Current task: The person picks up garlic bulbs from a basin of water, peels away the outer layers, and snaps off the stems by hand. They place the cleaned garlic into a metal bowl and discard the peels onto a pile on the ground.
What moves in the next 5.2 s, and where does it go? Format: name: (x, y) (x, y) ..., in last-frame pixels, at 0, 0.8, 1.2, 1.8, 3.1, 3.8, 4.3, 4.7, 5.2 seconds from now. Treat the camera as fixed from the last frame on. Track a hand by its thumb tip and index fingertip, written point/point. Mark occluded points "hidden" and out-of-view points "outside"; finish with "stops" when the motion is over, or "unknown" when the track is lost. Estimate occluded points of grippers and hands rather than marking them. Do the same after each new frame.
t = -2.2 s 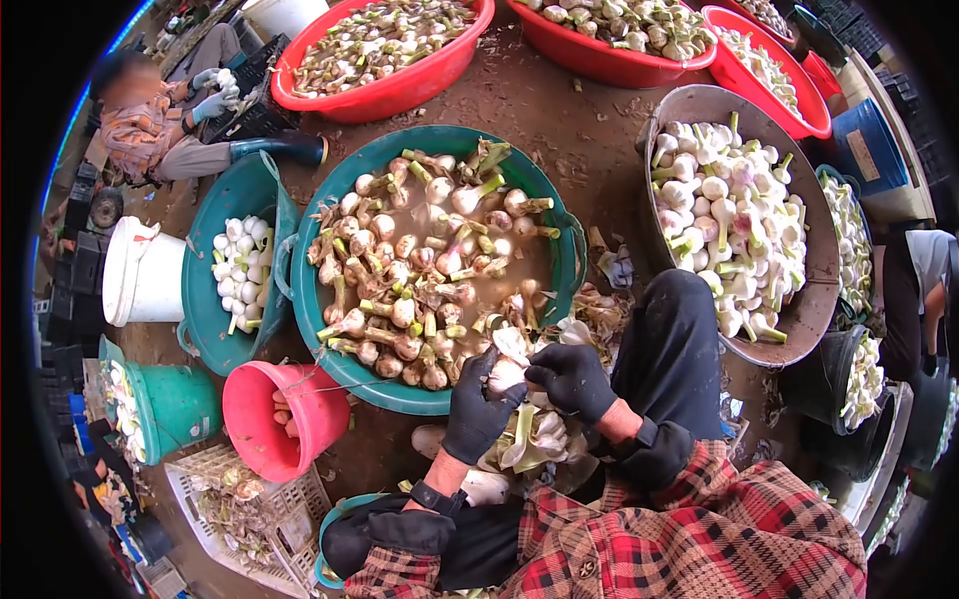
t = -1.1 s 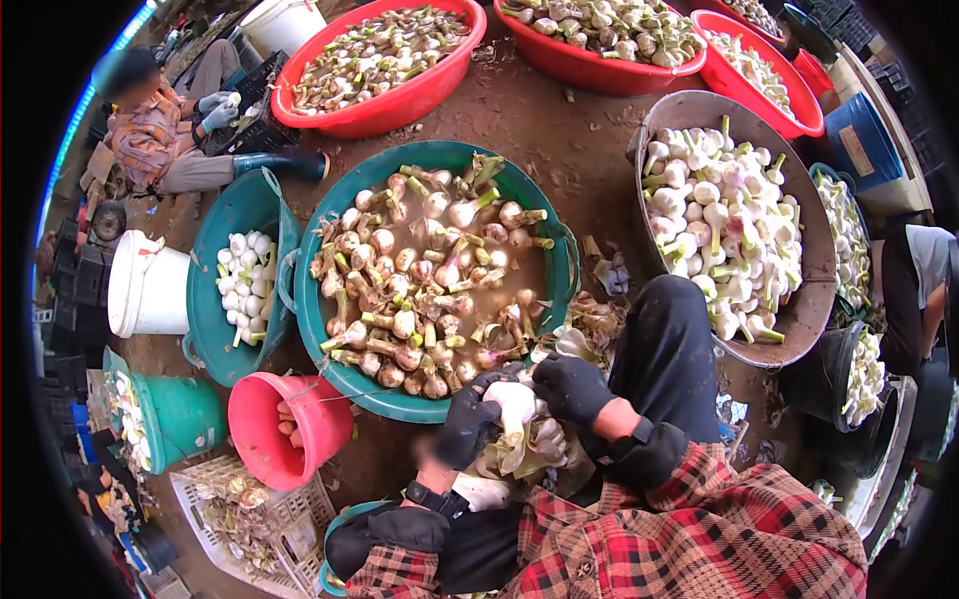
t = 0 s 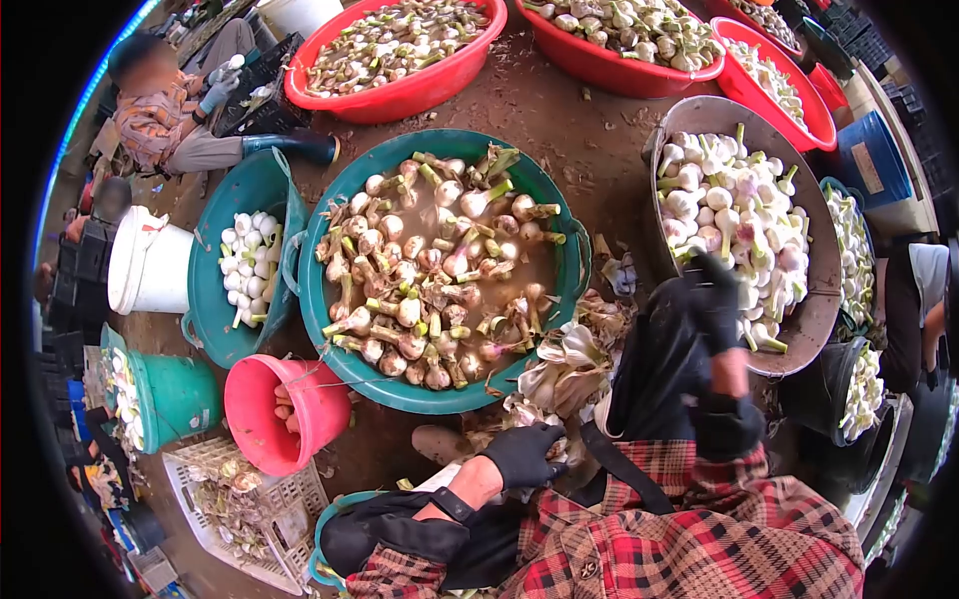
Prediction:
garlic bulb with stem: hidden (491, 305) (477, 338) (480, 349) (488, 363) (505, 370) (507, 373) (522, 389) (520, 383)
left hand: (566, 466)/(562, 428) (481, 358)/(490, 351) (469, 355)/(465, 319) (487, 369)/(469, 336) (498, 376)/(482, 347) (504, 390)/(500, 348) (513, 383)/(500, 347) (534, 407)/(522, 359) (528, 396)/(514, 362)
right hand: (685, 273)/(692, 255) (529, 301)/(527, 286) (526, 329)/(530, 301) (508, 356)/(511, 348) (512, 368)/(513, 360) (591, 331)/(585, 321) (535, 371)/(532, 360) (535, 364)/(536, 356) (529, 367)/(535, 365)

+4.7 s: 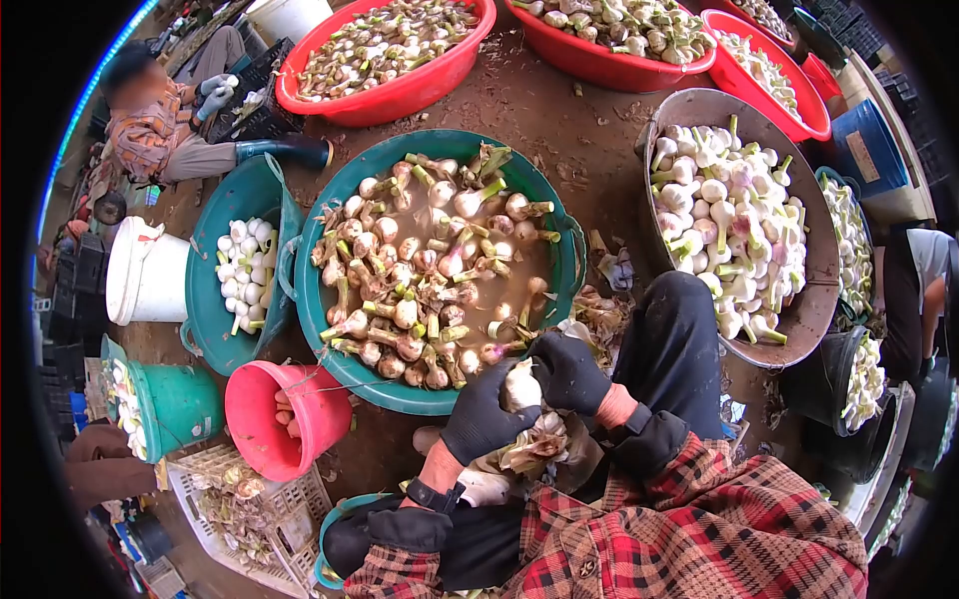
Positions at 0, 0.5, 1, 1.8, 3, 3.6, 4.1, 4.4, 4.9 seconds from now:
garlic bulb with stem: (520, 388) (518, 382) (523, 389) (546, 354) hidden hidden hidden hidden hidden
garlic bulb with stem: (526, 231) (526, 231) (526, 231) (526, 231) (495, 321) (490, 354) (495, 361) (499, 365) (518, 383)
left hand: (532, 406)/(519, 358) (526, 395)/(511, 361) (515, 405)/(519, 368) (519, 390)/(524, 367) (473, 348)/(506, 343) (505, 368)/(481, 341) (504, 377)/(488, 352) (506, 379)/(494, 356) (521, 401)/(513, 361)
right hand: (532, 362)/(533, 354) (527, 366)/(532, 364) (541, 349)/(545, 341) (561, 357)/(563, 343) (546, 322)/(531, 309) (517, 359)/(514, 347) (520, 365)/(525, 361) (524, 369)/(524, 363) (577, 337)/(576, 330)

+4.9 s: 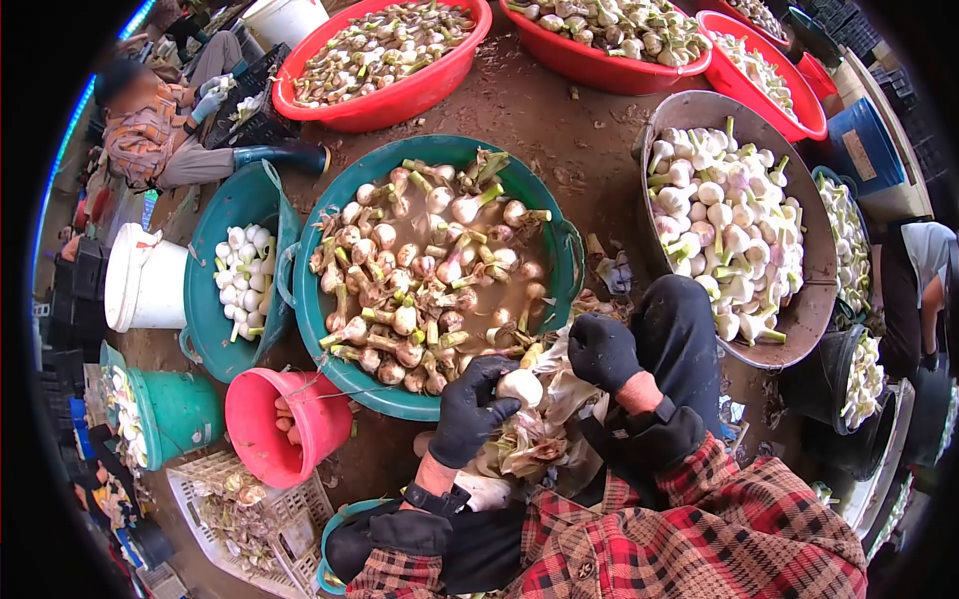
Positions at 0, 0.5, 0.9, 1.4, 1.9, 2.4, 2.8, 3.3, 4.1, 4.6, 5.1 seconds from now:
garlic bulb with stem: (518, 389) (514, 374) (511, 381) (520, 387) (515, 386) (484, 381) (591, 289) hidden hidden hidden hidden
garlic bulb with stem: (515, 213) (515, 213) (515, 213) (515, 213) (515, 213) (515, 213) (515, 213) (515, 213) (487, 348) (492, 353) (499, 362)
left hand: (521, 407)/(513, 368) (520, 388)/(509, 352) (520, 394)/(508, 359) (530, 401)/(515, 358) (523, 396)/(506, 362) (477, 366)/(486, 355) (538, 399)/(530, 388) (560, 437)/(548, 412) (457, 351)/(483, 336) (497, 371)/(477, 341) (500, 379)/(485, 350)
right hand: (576, 342)/(575, 336) (541, 374)/(531, 360) (537, 379)/(530, 370) (536, 369)/(538, 363) (533, 370)/(538, 367) (523, 385)/(521, 359) (637, 302)/(626, 276) (573, 244)/(565, 215) (543, 344)/(532, 319) (519, 359)/(518, 348) (525, 365)/(528, 361)

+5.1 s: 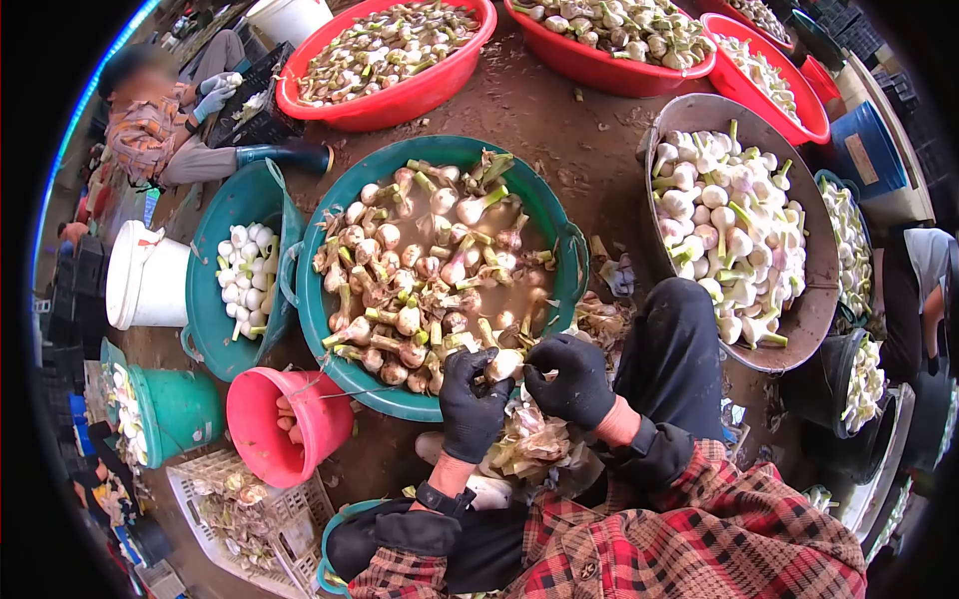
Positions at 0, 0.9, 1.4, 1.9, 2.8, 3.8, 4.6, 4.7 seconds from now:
garlic bulb with stem: (503, 364) (518, 372) (524, 380) (524, 386) (704, 243) hidden hidden hidden
garlic bulb with stem: hidden hidden hidden hidden hidden (500, 302) (493, 356) (494, 358)
left hand: (504, 381)/(489, 352) (530, 390)/(515, 347) (532, 404)/(511, 342) (520, 411)/(523, 373) (556, 433)/(551, 415) (489, 367)/(505, 358) (505, 376)/(481, 344) (507, 377)/(482, 345)
right hand: (530, 367)/(533, 363) (544, 378)/(537, 359) (543, 374)/(541, 375) (547, 367)/(547, 365) (731, 259)/(737, 244) (540, 297)/(541, 279) (518, 366)/(522, 359) (518, 367)/(523, 361)

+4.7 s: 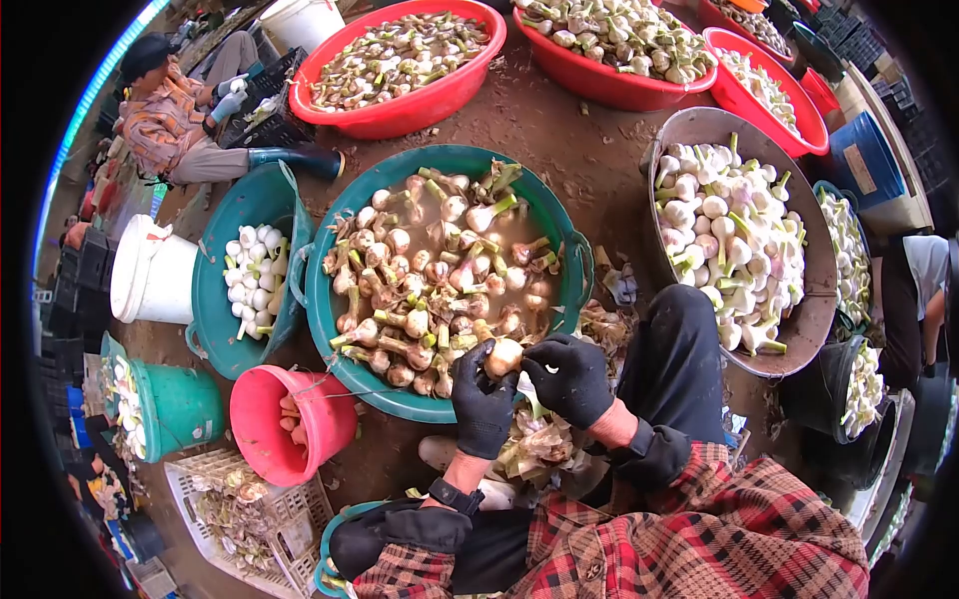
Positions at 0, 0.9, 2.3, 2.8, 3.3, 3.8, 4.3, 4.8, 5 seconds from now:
garlic bulb with stem: (503, 356) (506, 370) (520, 376) (526, 377) (539, 387) (546, 406) (535, 396) (644, 289) hidden
left hand: (515, 376)/(492, 344) (511, 384)/(501, 353) (523, 384)/(515, 360) (528, 385)/(519, 348) (545, 408)/(520, 340) (543, 430)/(554, 382) (537, 408)/(538, 371) (547, 410)/(544, 381) (559, 412)/(555, 394)
right hand: (526, 364)/(531, 358) (529, 371)/(534, 367) (544, 372)/(543, 363) (548, 373)/(550, 361) (550, 363)/(556, 370) (560, 365)/(566, 362) (584, 370)/(578, 353) (667, 291)/(669, 280) (736, 243)/(756, 227)

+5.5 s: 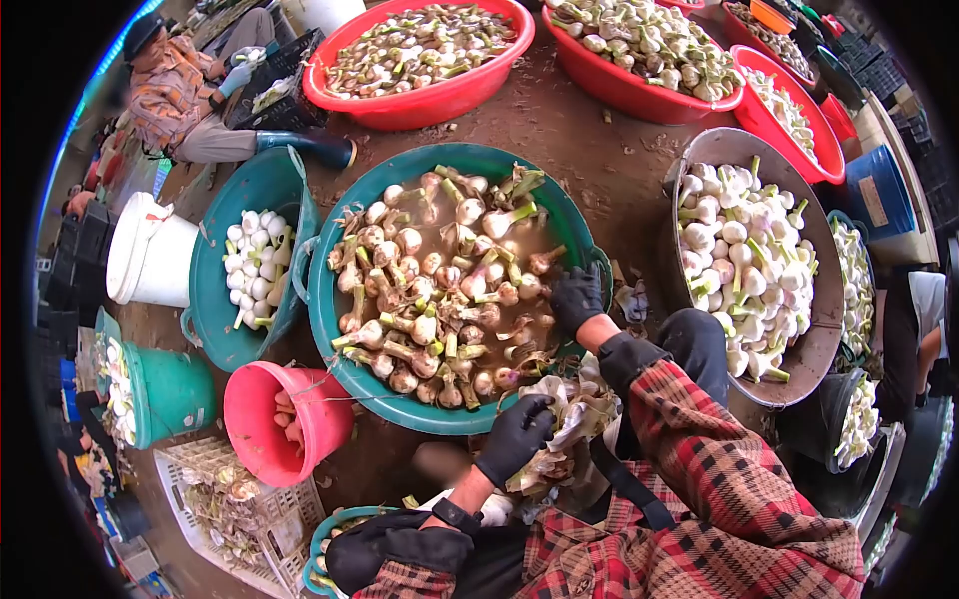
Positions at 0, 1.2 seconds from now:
left hand: (548, 415)/(550, 404) (523, 398)/(507, 370)
right hand: (561, 296)/(561, 276) (554, 385)/(551, 383)

